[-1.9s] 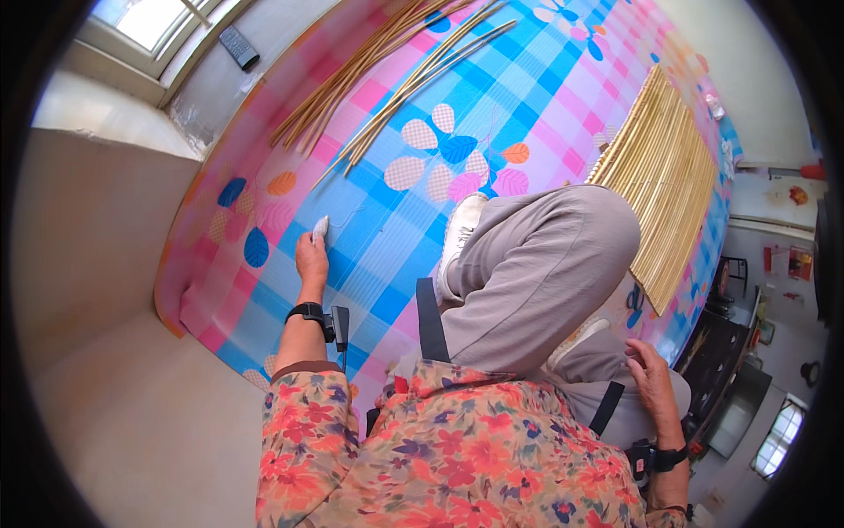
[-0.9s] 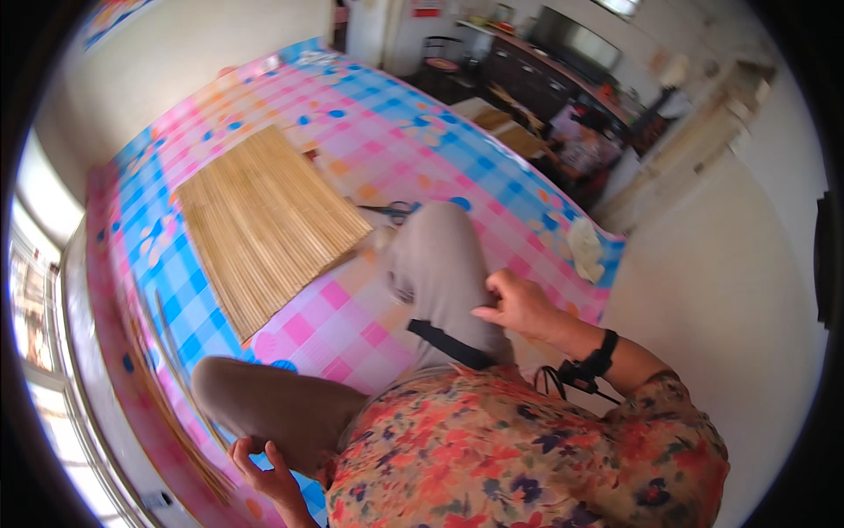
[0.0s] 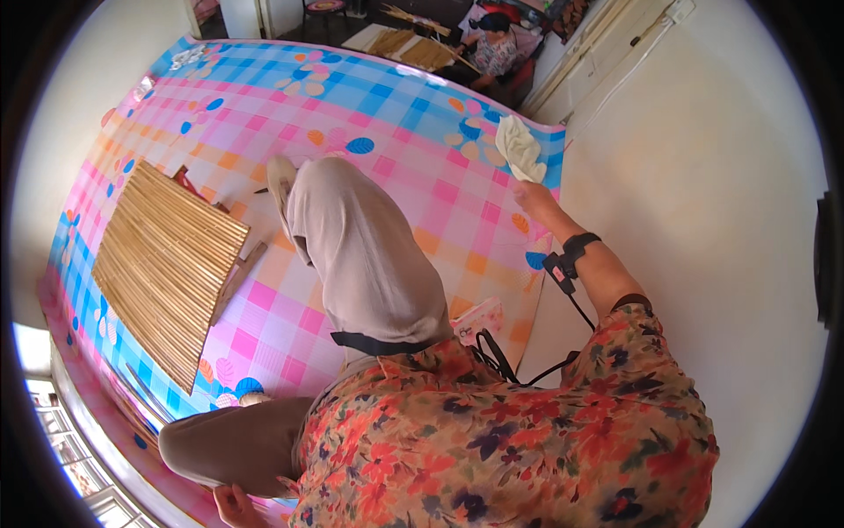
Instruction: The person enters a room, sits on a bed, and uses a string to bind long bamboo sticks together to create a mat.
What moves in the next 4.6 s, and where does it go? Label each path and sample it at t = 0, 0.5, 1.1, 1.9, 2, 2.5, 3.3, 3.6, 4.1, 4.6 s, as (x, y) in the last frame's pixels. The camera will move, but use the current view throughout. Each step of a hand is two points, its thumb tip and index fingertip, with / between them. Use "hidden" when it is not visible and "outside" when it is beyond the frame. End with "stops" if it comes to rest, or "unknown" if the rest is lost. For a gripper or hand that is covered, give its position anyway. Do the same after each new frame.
pink tissue pack: (477, 321) (479, 329) (449, 308) (440, 300) (440, 298) (439, 301) (438, 298) (441, 296) (447, 305) (443, 295)
left hand: (233, 488)/(232, 488) (218, 490)/(215, 488) (219, 494)/(218, 492) (218, 495)/(229, 511) stops
right hand: (514, 201)/(514, 193) (495, 321)/(495, 306) (472, 280)/(470, 280) (457, 306)/(456, 301) (455, 308)/(453, 303) (455, 306)/(455, 302) (459, 306)/(459, 302) (461, 306)/(461, 301) (454, 315)/(460, 313) (462, 282)/(463, 279)

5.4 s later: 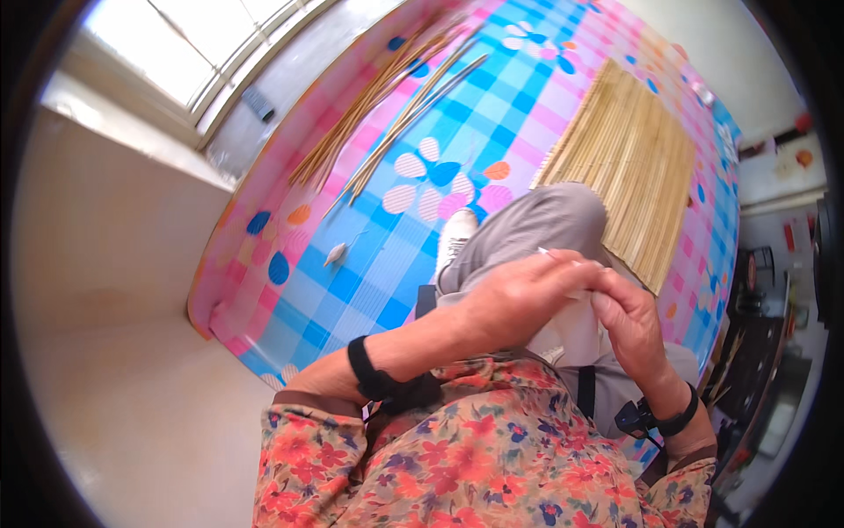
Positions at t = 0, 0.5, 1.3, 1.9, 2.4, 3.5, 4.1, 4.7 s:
white tissue: (570, 327) (351, 265) (370, 256) (344, 264) hidden (540, 271) (598, 324) (654, 387)
left hand: (564, 304)/(600, 268) (347, 259)/(348, 254) (376, 268)/(371, 253) (354, 268)/(356, 262) (385, 260)/(386, 259) (537, 248)/(549, 243) (605, 306)/(606, 307) (620, 308)/(617, 310)
right hand: (595, 290)/(586, 284) (614, 310)/(608, 295) (619, 325)/(613, 314) (619, 332)/(615, 320) (617, 340)/(613, 329) (583, 289)/(578, 258) (619, 331)/(624, 324) (652, 393)/(660, 387)

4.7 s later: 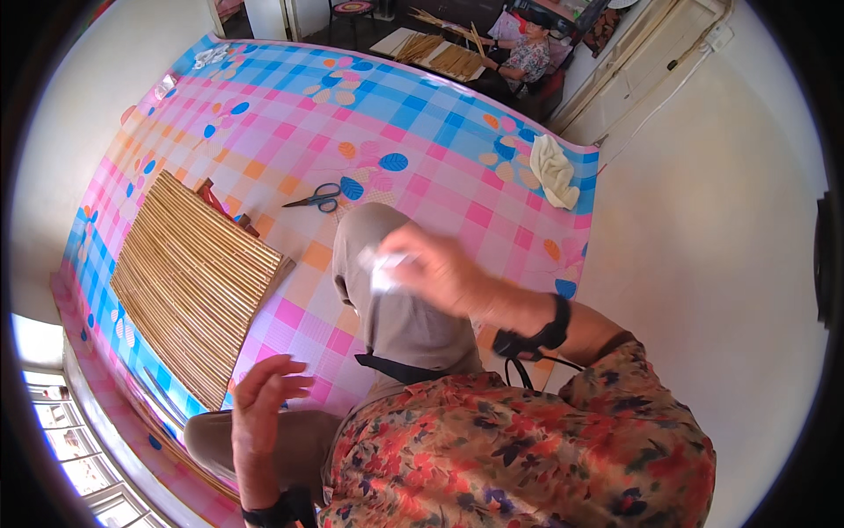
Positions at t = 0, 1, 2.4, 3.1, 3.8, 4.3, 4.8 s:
bunch of three long bamboo sticks: (208, 445) (208, 445) (202, 408) (221, 423) (224, 424) (216, 416) (211, 406)
pair of long bamboo sticks: hidden hidden (185, 435) (207, 453) (216, 473) (222, 482) (222, 482)
left hand: (273, 377)/(283, 361) (311, 494)/(311, 491) (281, 456)/(283, 459) (289, 461)/(293, 456) (292, 470)/(290, 472) (276, 429)/(268, 444) (274, 421)/(272, 427)
right hand: (396, 270)/(389, 256) (292, 208)/(277, 201) (312, 355)/(302, 356) (305, 356)/(297, 355) unknown

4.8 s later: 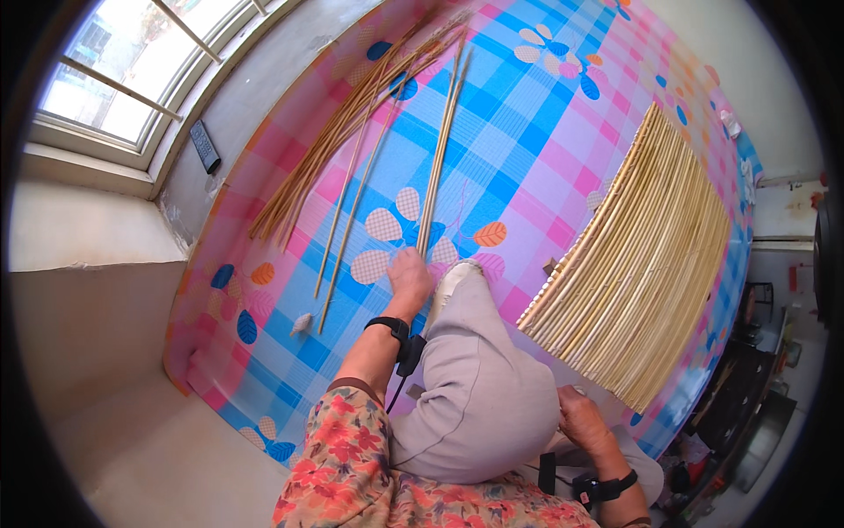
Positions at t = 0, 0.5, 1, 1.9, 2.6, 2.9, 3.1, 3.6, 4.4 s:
bunch of three long bamboo sticks: (438, 165) (455, 159) (502, 116) (581, 242) (573, 237) (565, 254) (574, 252) (574, 293) (511, 371)
left hand: (423, 265)/(413, 258) (403, 267)/(402, 261) (571, 306)/(593, 284) (596, 374)/(605, 351) (603, 364)/(617, 347) (602, 296)/(619, 280) (612, 299)/(637, 284) (588, 362)/(579, 350) (595, 440)/(596, 421)
right hand: (550, 408)/(549, 394) (550, 404)/(550, 389) (625, 437)/(611, 405) (582, 436)/(576, 421) (590, 438)/(597, 423) (602, 447)/(600, 437) (603, 448)/(597, 443) (623, 438)/(613, 435) (684, 447)/(671, 402)

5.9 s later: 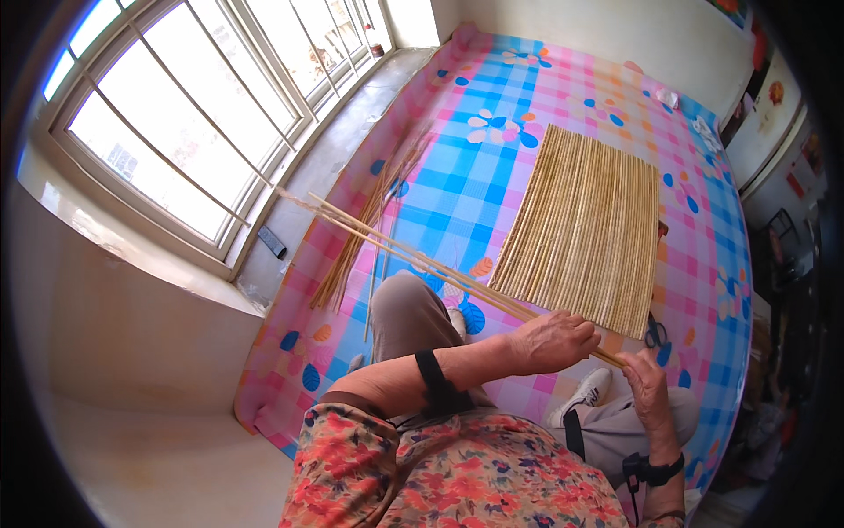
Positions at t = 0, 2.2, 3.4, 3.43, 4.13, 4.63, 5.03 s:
bunch of three long bamboo sticks: (455, 277) (459, 288) (455, 287) (459, 288) (500, 339) (551, 338) (564, 334)
left hand: (583, 354)/(590, 339) (578, 341)/(592, 325) (594, 344)/(590, 335) (595, 344)/(590, 335) (559, 343)/(554, 348) (549, 344)/(552, 350) (551, 341)/(544, 342)
right hand: (626, 369)/(623, 360) (658, 337)/(638, 320) (631, 354)/(639, 341) (631, 353)/(639, 340) (645, 317)/(627, 307) (619, 319)/(611, 300) (620, 311)/(612, 302)

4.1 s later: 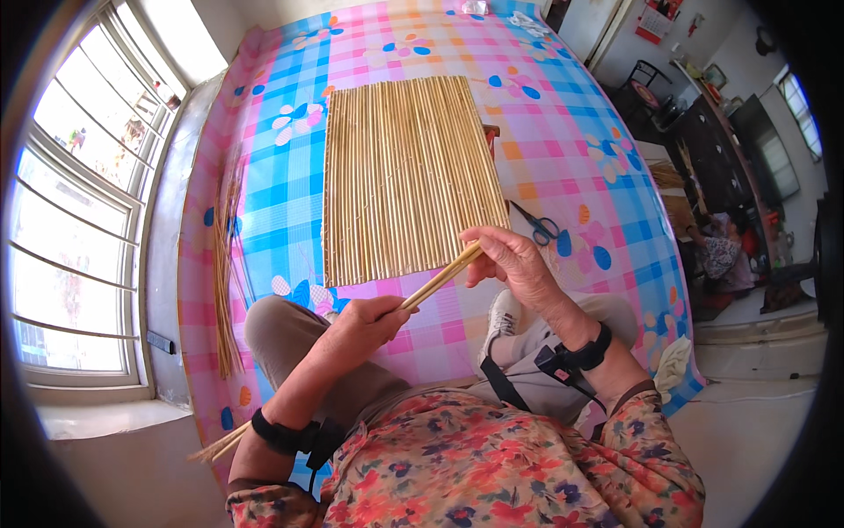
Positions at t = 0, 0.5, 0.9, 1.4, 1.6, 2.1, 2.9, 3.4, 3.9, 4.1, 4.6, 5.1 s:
bunch of three long bamboo sticks: (346, 341) (397, 312) (413, 299) (291, 347) (292, 345) (288, 356) (315, 350) (301, 352) (294, 356) (300, 361) (298, 367) (282, 393)
left hand: (410, 312)/(412, 316) (398, 320)/(410, 320) (399, 315)/(399, 317) (405, 291)/(405, 285) (410, 289)/(409, 285) (411, 294)/(414, 288) (406, 316)/(404, 291) (398, 323)/(394, 295) (388, 321)/(384, 305) (388, 330)/(386, 299) (389, 363)/(389, 335) (352, 380)/(343, 348)
right hand: (492, 239)/(469, 237) (463, 256)/(447, 239) (465, 245)/(454, 238) (489, 231)/(482, 221) (490, 233)/(484, 222) (486, 239)/(480, 233) (472, 253)/(460, 261) (469, 257)/(458, 262) (476, 256)/(470, 260) (475, 258)/(468, 265) (470, 260)/(464, 265) (477, 257)/(473, 257)

